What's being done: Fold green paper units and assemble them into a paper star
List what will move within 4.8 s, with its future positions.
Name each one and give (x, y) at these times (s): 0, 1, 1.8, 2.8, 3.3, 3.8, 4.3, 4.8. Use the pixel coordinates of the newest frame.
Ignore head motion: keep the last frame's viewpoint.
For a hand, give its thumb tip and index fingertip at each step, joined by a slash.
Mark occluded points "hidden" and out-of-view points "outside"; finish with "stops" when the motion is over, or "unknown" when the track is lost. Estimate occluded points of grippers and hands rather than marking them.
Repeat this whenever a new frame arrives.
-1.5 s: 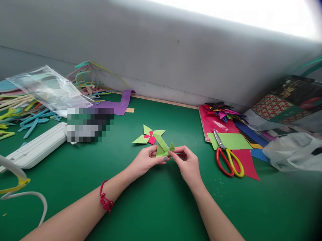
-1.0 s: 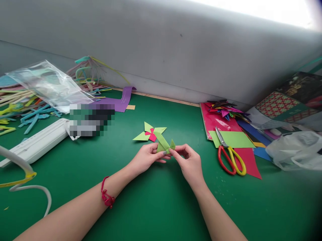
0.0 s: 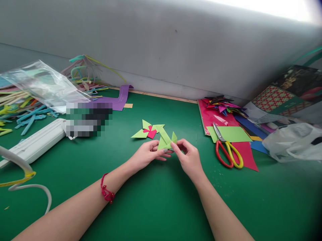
left hand: (168, 150)/(169, 147) (165, 145)/(165, 147) (165, 146)/(164, 150) (167, 151)/(167, 146) (168, 153)/(169, 149) stops
right hand: (174, 145)/(175, 151) (171, 147)/(171, 150) (171, 147)/(172, 150) (169, 148)/(171, 150) (168, 150)/(177, 160) (169, 149)/(172, 160) stops

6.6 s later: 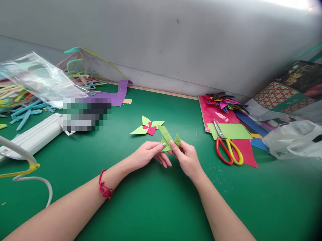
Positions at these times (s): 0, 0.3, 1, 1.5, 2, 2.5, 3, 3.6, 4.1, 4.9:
folded green paper unit: (169, 141) (168, 140) (167, 140) (167, 138) (168, 138) (170, 138) (184, 132) (165, 145) (163, 150) (171, 142)
left hand: (166, 144)/(172, 154) (166, 143)/(171, 153) (170, 149)/(172, 151) (169, 147)/(168, 157) (169, 147)/(168, 160) (168, 144)/(169, 159) (163, 138)/(165, 156) (171, 155)/(169, 161) (171, 160)/(170, 168) (170, 151)/(166, 160)
right hand: (172, 144)/(172, 153) (172, 142)/(172, 152) (170, 144)/(173, 153) (171, 144)/(173, 154) (171, 145)/(174, 153) (174, 143)/(177, 154) (187, 137)/(189, 148) (170, 146)/(172, 158) (169, 150)/(169, 164) (176, 143)/(180, 155)

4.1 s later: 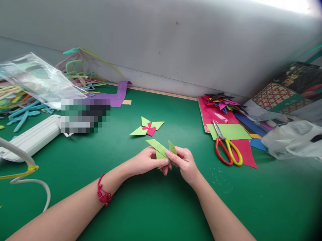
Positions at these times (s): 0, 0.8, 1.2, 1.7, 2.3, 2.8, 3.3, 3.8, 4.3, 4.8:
folded green paper unit: (163, 151) (170, 143) (176, 140) (166, 145) (164, 139) (167, 155) (170, 164) (166, 147) (164, 148) (164, 148)
left hand: (171, 162)/(170, 169) (170, 152)/(165, 161) (159, 137)/(164, 159) (171, 154)/(171, 162) (168, 147)/(166, 151) (162, 144)/(167, 150) (169, 153)/(166, 159) (162, 140)/(165, 147) (165, 143)/(165, 147) (165, 143)/(164, 147)
right hand: (169, 151)/(169, 165) (175, 144)/(180, 156) (181, 142)/(185, 154) (171, 147)/(172, 160) (171, 144)/(171, 148) (173, 150)/(171, 150) (173, 153)/(170, 152) (176, 151)/(171, 154) (175, 153)/(165, 155) (175, 152)/(166, 154)

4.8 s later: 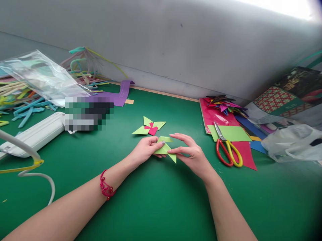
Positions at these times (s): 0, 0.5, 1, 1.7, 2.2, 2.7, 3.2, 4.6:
folded green paper unit: (166, 147) (165, 145) (165, 144) (166, 144) (167, 143) (168, 143) (173, 139) (174, 139)
left hand: (167, 142)/(166, 146) (169, 149)/(169, 147) (169, 147)/(169, 145) (167, 141)/(171, 145) (170, 149)/(172, 147) (171, 151)/(172, 146) (171, 148)/(172, 155) (167, 142)/(169, 147)
right hand: (177, 152)/(168, 153) (172, 150)/(170, 151) (171, 147)/(171, 149) (171, 143)/(174, 144) (171, 143)/(175, 142) (172, 143)/(172, 148) (178, 139)/(177, 143) (180, 139)/(180, 144)

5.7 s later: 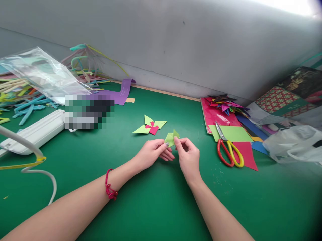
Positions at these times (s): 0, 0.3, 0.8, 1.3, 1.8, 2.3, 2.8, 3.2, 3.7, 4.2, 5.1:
left hand: (171, 143)/(171, 151) (170, 143)/(170, 152) (171, 142)/(173, 152) (174, 151)/(173, 146) (173, 145)/(177, 154) (176, 152)/(179, 153) (171, 144)/(176, 154) (171, 144)/(174, 154) (172, 147)/(173, 151) (173, 149)/(174, 152) (171, 144)/(175, 150)

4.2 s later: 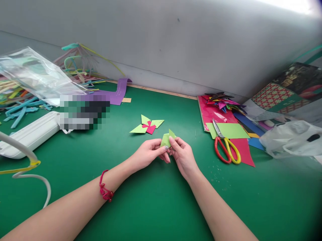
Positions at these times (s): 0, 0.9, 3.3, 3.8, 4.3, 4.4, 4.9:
folded green paper unit: (168, 139) (169, 141) (107, 75) (172, 71) (175, 123) (171, 132) (164, 141)
left hand: (170, 147)/(171, 151) (168, 143)/(172, 149) (190, 180)/(193, 177) (188, 186)/(192, 206) (155, 129)/(165, 137) (151, 126)/(163, 135) (161, 139)/(159, 137)
right hand: (172, 139)/(169, 143) (170, 141)/(172, 147) (114, 76)/(122, 91) (178, 68)/(176, 78) (177, 125)/(176, 125) (174, 135)/(173, 131) (170, 145)/(164, 137)

